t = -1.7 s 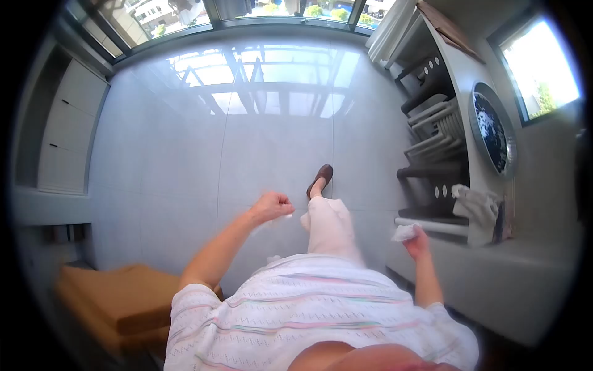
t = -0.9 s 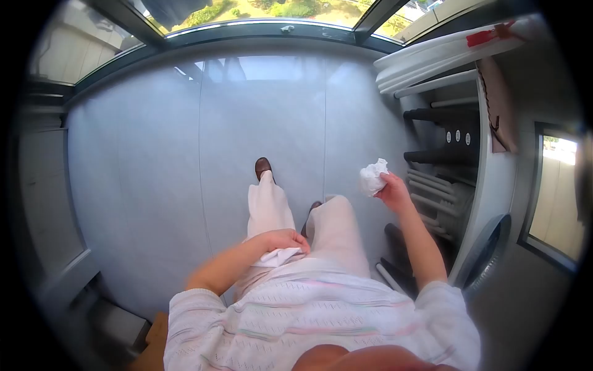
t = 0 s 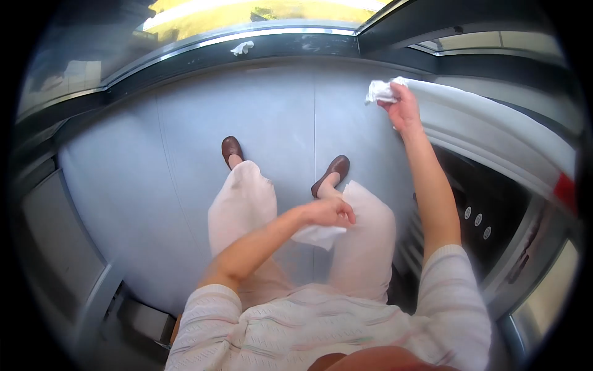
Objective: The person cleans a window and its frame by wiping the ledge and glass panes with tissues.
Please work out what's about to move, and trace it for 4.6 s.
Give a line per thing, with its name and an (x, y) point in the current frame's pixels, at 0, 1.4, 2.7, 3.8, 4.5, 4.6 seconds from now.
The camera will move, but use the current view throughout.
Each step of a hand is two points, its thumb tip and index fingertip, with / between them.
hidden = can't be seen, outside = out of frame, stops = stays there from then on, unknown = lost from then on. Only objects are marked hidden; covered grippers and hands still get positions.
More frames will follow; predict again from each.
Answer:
large crumpled white tissue: (382, 91) (350, 35) (379, 10) (354, 19) (347, 32) (315, 20)
flat white tissue sheet: (319, 236) (286, 90) (281, 85) (277, 78) (283, 87) (279, 86)
left hand: (347, 225)/(351, 224) (306, 88)/(307, 88) (297, 79)/(299, 79) (294, 73)/(297, 72) (302, 84)/(303, 83) (299, 83)/(301, 83)
right hand: (394, 84)/(389, 82) (355, 30)/(356, 29) (393, 0)/(392, 3) (358, 12)/(361, 13) (358, 23)/(355, 24) (327, 12)/(323, 9)

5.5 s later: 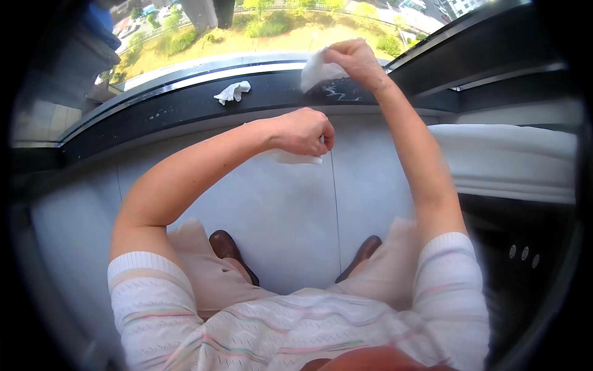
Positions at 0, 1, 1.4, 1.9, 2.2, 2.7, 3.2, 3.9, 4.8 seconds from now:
large crumpled white tissue: (319, 70) (337, 59) (341, 54) (332, 65) (332, 65) (357, 61) (366, 64) stops
flat white tissue sheet: (295, 158) (300, 154) (298, 152) (300, 155) (297, 156) (294, 149) (308, 139) (305, 144) (304, 145)
left hand: (322, 149)/(324, 147) (328, 145)/(329, 144) (325, 144)/(327, 142) (326, 147)/(326, 145) (322, 147)/(323, 145) (323, 139)/(324, 138) (338, 129)/(340, 127) (336, 135)/(336, 133) (333, 137)/(334, 135)
right hand: (328, 54)/(325, 54) (349, 38)/(343, 51) (350, 32)/(340, 46) (341, 45)/(334, 53) (340, 46)/(335, 57) (371, 43)/(364, 50) (388, 42)/(380, 52) stops

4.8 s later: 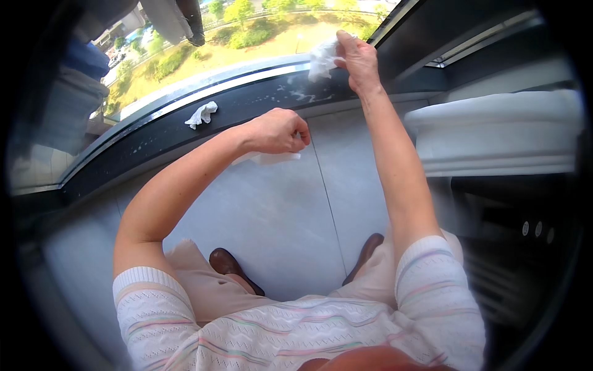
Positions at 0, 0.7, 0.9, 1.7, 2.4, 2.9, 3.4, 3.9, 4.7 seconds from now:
large crumpled white tissue: (323, 58) (326, 48) (328, 48) (330, 52) (335, 44) (338, 54) (337, 48) (327, 58) (349, 52)
flat white tissue sheet: (271, 158) (267, 153) (269, 147) (278, 152) (263, 147) (257, 154) (262, 152) (252, 160) (256, 160)
left hand: (300, 143)/(302, 142) (293, 143)/(296, 141) (294, 139)/(296, 139) (297, 145)/(300, 142) (289, 139)/(292, 138) (287, 138)/(290, 137) (287, 141)/(291, 140) (283, 144)/(287, 141) (286, 147)/(289, 145)
right hand: (340, 32)/(336, 44) (342, 29)/(335, 36) (343, 29)/(335, 36) (340, 34)/(333, 39) (349, 25)/(343, 36) (349, 37)/(345, 48) (346, 27)/(345, 43) (333, 39)/(330, 46) (362, 35)/(357, 36)

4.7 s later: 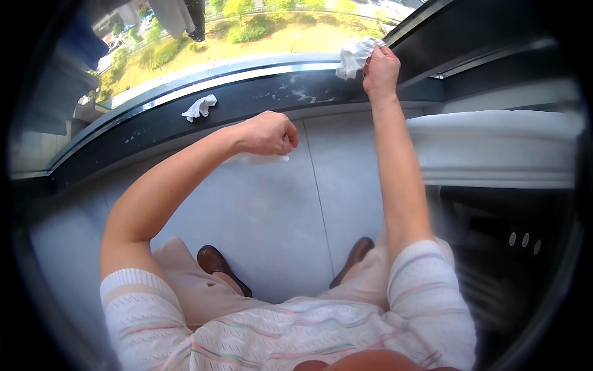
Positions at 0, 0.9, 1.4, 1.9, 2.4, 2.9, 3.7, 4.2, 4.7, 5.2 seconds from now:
large crumpled white tissue: (356, 57) (426, 11) outside outside (260, 51) (170, 95) (256, 50) outside outside outside
flat white tissue sheet: (260, 160) (265, 159) (267, 165) (266, 168) (266, 169) (287, 199) (296, 213) stops
left hand: (287, 147)/(289, 145) (288, 145)/(291, 143) (282, 157)/(285, 153) (269, 162)/(274, 158) (267, 169)/(272, 166) (287, 200)/(289, 201) (258, 51)/(258, 57) outside unknown
right hand: (370, 42)/(365, 41) outside outside unknown

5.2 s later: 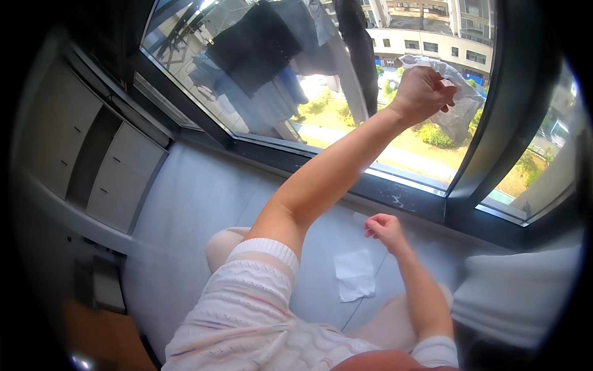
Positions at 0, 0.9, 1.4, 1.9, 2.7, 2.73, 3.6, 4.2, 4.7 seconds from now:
large crumpled white tissue: (451, 95) (298, 15) (253, 39) (291, 94) (326, 151) (321, 151) (325, 144) (309, 158) (270, 148)
left hand: (453, 91)/(454, 95) (339, 19)/outside (308, 39)/(273, 25) (260, 60)/(237, 59) (328, 151)/(328, 148) (323, 151)/(324, 148) (338, 150)/(337, 143) (330, 158)/(321, 154) (288, 149)/(275, 142)
right hand: (369, 222)/(366, 225) (373, 231)/(372, 235) (373, 229)/(373, 231) (386, 240)/(384, 243) (375, 259)/(375, 262) (376, 259)/(376, 262) (381, 254)/(380, 258) (374, 253)/(373, 256) (363, 245)/(361, 248)

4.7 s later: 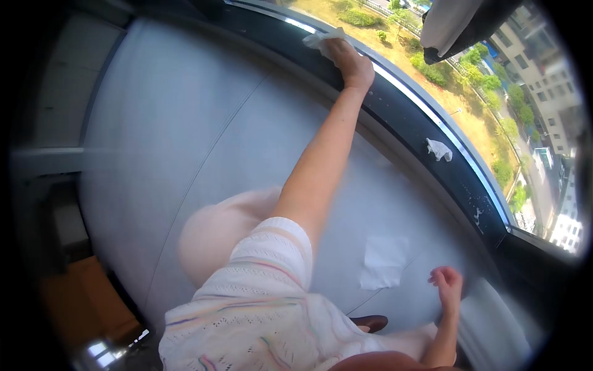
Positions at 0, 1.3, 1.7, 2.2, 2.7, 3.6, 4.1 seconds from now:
large crumpled white tissue: (323, 41) (403, 81) (512, 228) (516, 220) (458, 130) (465, 182) (465, 182)
small twisted white tissue: (439, 149) (439, 149) (439, 149) (439, 149) (439, 150) (493, 222) (491, 225)
left hand: (358, 56)/(333, 32) (424, 92)/(414, 77) (515, 232)/(515, 218) (513, 196)/(515, 193) (459, 92)/(467, 102) (493, 218)/(495, 210) (494, 222)/(492, 218)
right hand: (437, 272)/(434, 273) (420, 274)/(415, 275) (433, 294)/(428, 293) (434, 286)/(430, 286) (453, 163)/(451, 163) (497, 232)/(502, 225) (492, 233)/(495, 225)

